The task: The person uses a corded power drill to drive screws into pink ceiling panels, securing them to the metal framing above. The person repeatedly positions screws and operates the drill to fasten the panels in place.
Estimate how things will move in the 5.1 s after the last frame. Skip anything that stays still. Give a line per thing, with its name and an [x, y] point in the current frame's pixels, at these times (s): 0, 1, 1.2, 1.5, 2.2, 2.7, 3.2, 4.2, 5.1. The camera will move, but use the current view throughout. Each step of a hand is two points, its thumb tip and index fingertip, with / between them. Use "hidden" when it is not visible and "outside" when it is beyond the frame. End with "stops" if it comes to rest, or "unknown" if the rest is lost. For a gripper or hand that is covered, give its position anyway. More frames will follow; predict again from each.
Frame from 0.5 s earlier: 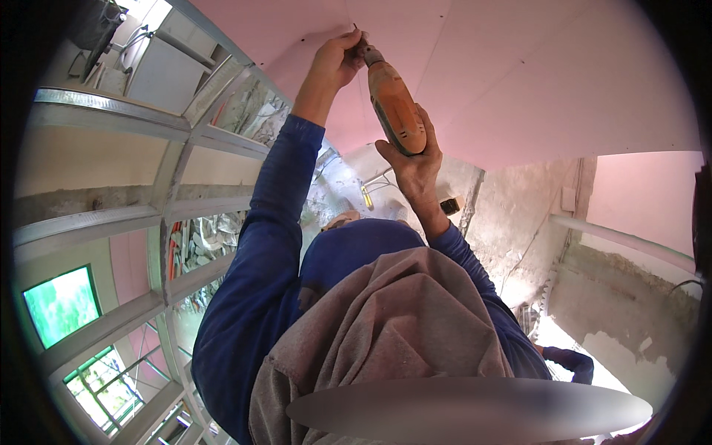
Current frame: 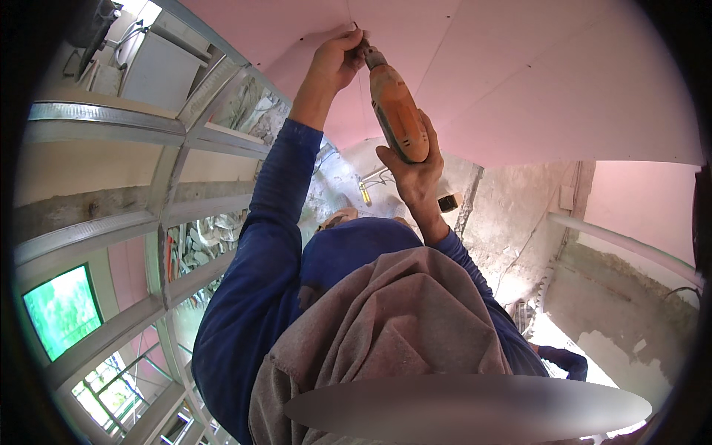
orange corded power drill: [397, 110] [393, 118] [392, 116] [390, 113] [386, 107] [383, 98] [388, 92] [423, 153] [435, 126]
left hand: [356, 31]/[362, 35] [251, 42]/[236, 44] [252, 44]/[236, 45] [254, 46]/[237, 46] [254, 47]/[238, 47] [257, 42]/[243, 45] [258, 37]/[244, 42] [368, 70]/[377, 70] [398, 33]/[410, 35]
right hand: [380, 149]/[417, 111] [381, 155]/[418, 115] [380, 154]/[416, 114] [378, 150]/[415, 109] [382, 141]/[408, 98] [384, 135]/[407, 91] [386, 130]/[408, 86] [413, 193]/[436, 151] [416, 163]/[454, 128]

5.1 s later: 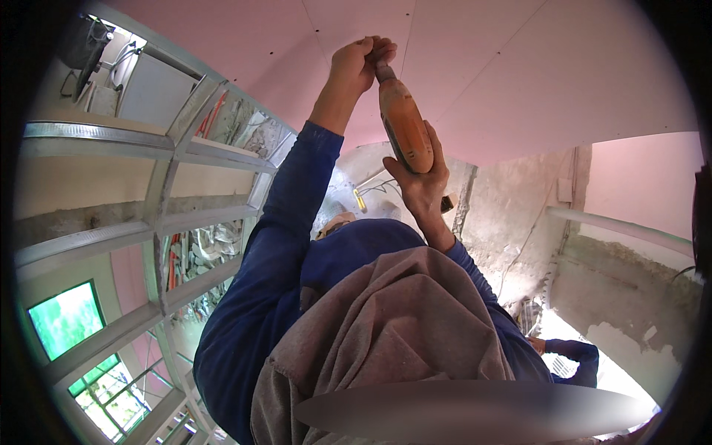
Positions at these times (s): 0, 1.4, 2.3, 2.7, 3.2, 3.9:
orange corded power drill: [404, 122] [397, 113] [396, 102] [396, 92] [393, 88] [396, 85]
left hand: [365, 37]/[378, 38] [359, 43]/[367, 48] [365, 48]/[370, 49] [337, 77]/[341, 86] [324, 158]/[327, 160] [198, 110]/[208, 105]
right hand: [387, 160]/[424, 123] [383, 147]/[420, 108] [384, 138]/[418, 97] [383, 129]/[417, 89] [374, 127]/[411, 84] [380, 121]/[416, 80]

